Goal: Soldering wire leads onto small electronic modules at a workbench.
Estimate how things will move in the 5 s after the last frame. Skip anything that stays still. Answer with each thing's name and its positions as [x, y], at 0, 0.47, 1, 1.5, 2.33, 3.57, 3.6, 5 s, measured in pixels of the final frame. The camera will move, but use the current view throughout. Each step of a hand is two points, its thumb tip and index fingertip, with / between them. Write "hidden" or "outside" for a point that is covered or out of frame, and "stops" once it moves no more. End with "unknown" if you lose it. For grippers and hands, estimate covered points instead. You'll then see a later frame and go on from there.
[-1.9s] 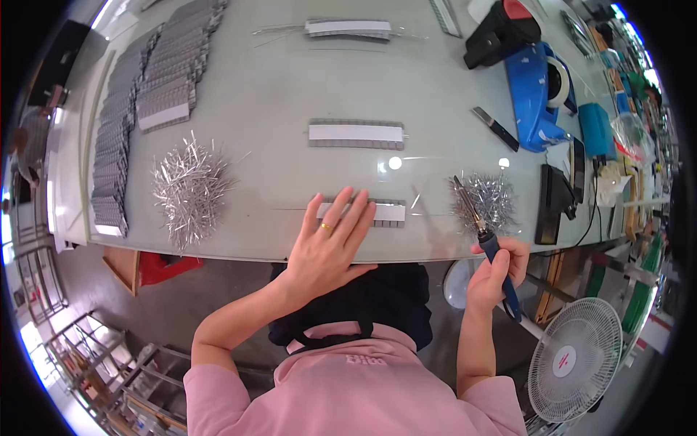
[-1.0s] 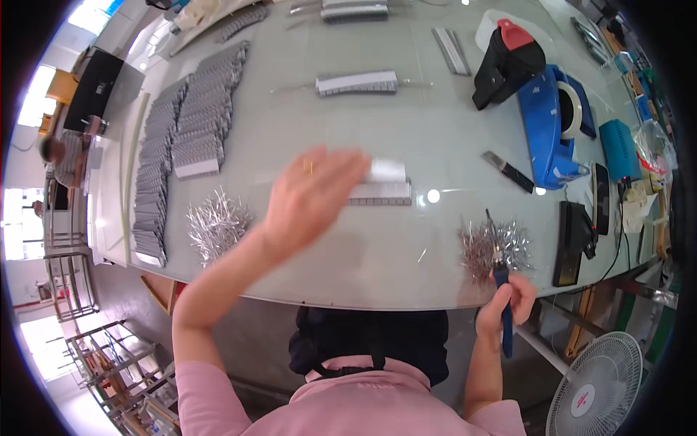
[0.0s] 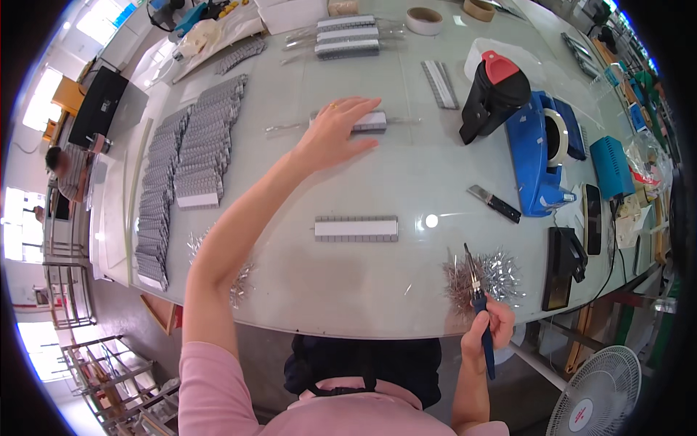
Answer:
blue-handled soldering iron: [480, 306] [481, 301] [487, 317] [493, 317] [490, 317] [449, 336] [448, 336] [474, 338]
grey module with white strip: [356, 228] [356, 228] [347, 276] [351, 241] [352, 297] [352, 294] [352, 294] [369, 288]
grey module with white strip: hidden hidden [355, 272] [358, 238] [357, 245] stops
left hand: [371, 150]/[378, 109] [364, 239]/[375, 214] [353, 287]/[368, 261] [368, 247]/[373, 226] [357, 291]/[379, 273] [354, 335]/[370, 304] [355, 335]/[369, 304] [321, 291]/[299, 255]
right hand: [479, 314]/[487, 306] [480, 306]/[489, 299] [486, 323]/[496, 316] [491, 324]/[500, 315] [491, 325]/[499, 316] [447, 340]/[457, 336] [447, 339]/[457, 335] [473, 342]/[482, 337]

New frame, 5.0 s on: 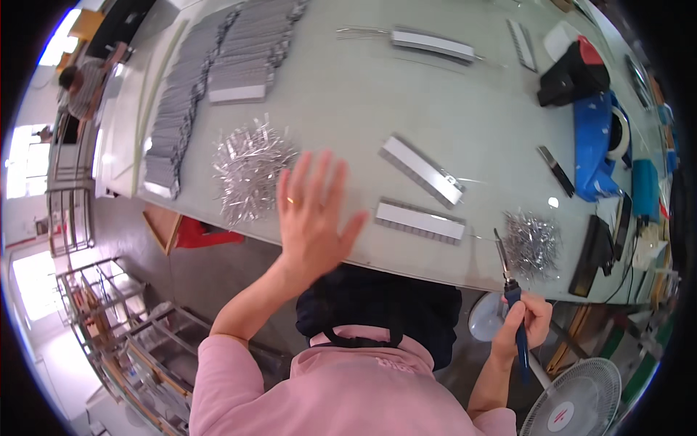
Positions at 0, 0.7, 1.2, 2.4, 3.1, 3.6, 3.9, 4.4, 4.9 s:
blue-handled soldering iron: [513, 298] [436, 269] [421, 260] [522, 268] [532, 267] [518, 269] stops
grey module with white strip: [420, 221] [420, 221] [420, 221] [418, 220] [408, 265] [423, 45] stops
thin silver wire lead: hidden [350, 206] [355, 207] [349, 202] [340, 242] hidden hidden hidden hidden
left hand: [363, 217]/[349, 170] [358, 252]/[355, 206] [359, 256]/[360, 209] [421, 283]/[430, 220] [391, 262]/[417, 250] [417, 48]/[432, 35] [395, 194]/[423, 166] [461, 281]/[477, 243] [431, 272]/[458, 242]
right hand: [513, 302]/[520, 297] [436, 275]/[450, 267] [424, 266]/[433, 258] [531, 273]/[532, 265] [539, 274]/[538, 268] [520, 276]/[526, 270] [521, 278]/[527, 272] [524, 269]/[530, 263] [510, 275]/[522, 270]

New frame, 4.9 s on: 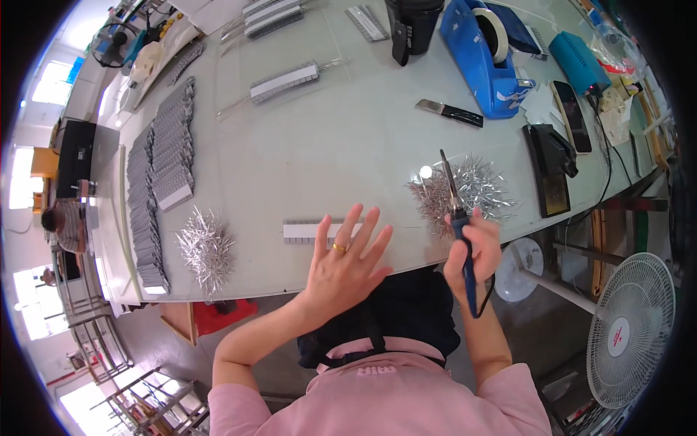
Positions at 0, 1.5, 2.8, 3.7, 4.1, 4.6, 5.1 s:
blue-handled soldering iron: [461, 225] [444, 271] [436, 263] [432, 266] [427, 270] [457, 271] [414, 270]
grey module with white strip: [325, 231] [325, 231] [325, 234] [333, 237] [338, 236] stops
left hand: [384, 269]/[390, 232] [372, 274]/[356, 233] [352, 270]/[354, 237] [354, 271]/[362, 240] [358, 270]/[365, 239] [311, 267]/[298, 235] [309, 273]/[288, 245]
right hand: [452, 239]/[464, 228] [448, 273]/[457, 268] [443, 265]/[451, 261] [439, 267]/[447, 266] [430, 274]/[440, 273] [464, 278]/[470, 270] [420, 275]/[430, 267]

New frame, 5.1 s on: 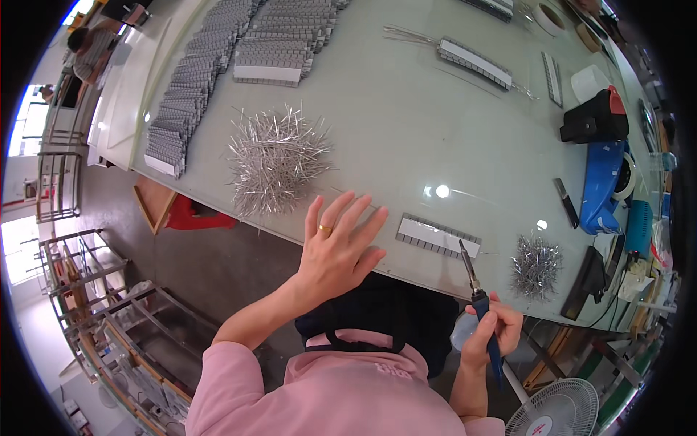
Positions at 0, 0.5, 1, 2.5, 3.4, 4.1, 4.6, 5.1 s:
blue-handled soldering iron: [481, 305] [453, 295] [432, 281] [525, 302] [545, 303] [571, 316] [594, 319] [610, 282]
grey module with white strip: [439, 237] [439, 237] [439, 237] [436, 234] [438, 284] [457, 60] [452, 61] [461, 67]
thin silver wire lead: [355, 199] [370, 216] [377, 219] [373, 215] hidden hidden hidden hidden
left hand: [377, 250]/[380, 212] [371, 254]/[379, 220] [372, 257]/[384, 223] [431, 293]/[450, 243] [429, 281]/[452, 275] [452, 74]/[475, 51] [434, 69]/[452, 40] [447, 74]/[462, 47]
right hand: [488, 314]/[493, 310] [462, 306]/[471, 298] [438, 290]/[448, 286] [528, 311]/[528, 307] [539, 311]/[537, 307] [561, 329]/[558, 330] [595, 321]/[588, 327] [559, 221]/[569, 220]

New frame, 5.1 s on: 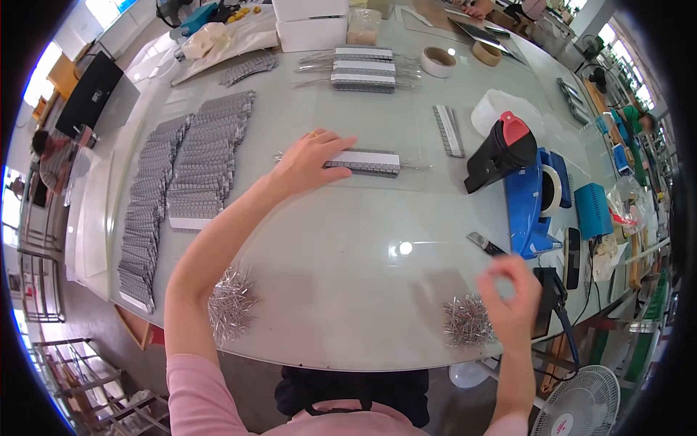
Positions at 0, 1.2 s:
left hand: [349, 174]/[358, 140] [338, 174]/[324, 139]
right hand: [483, 279]/[493, 274] [406, 181]/[413, 136]

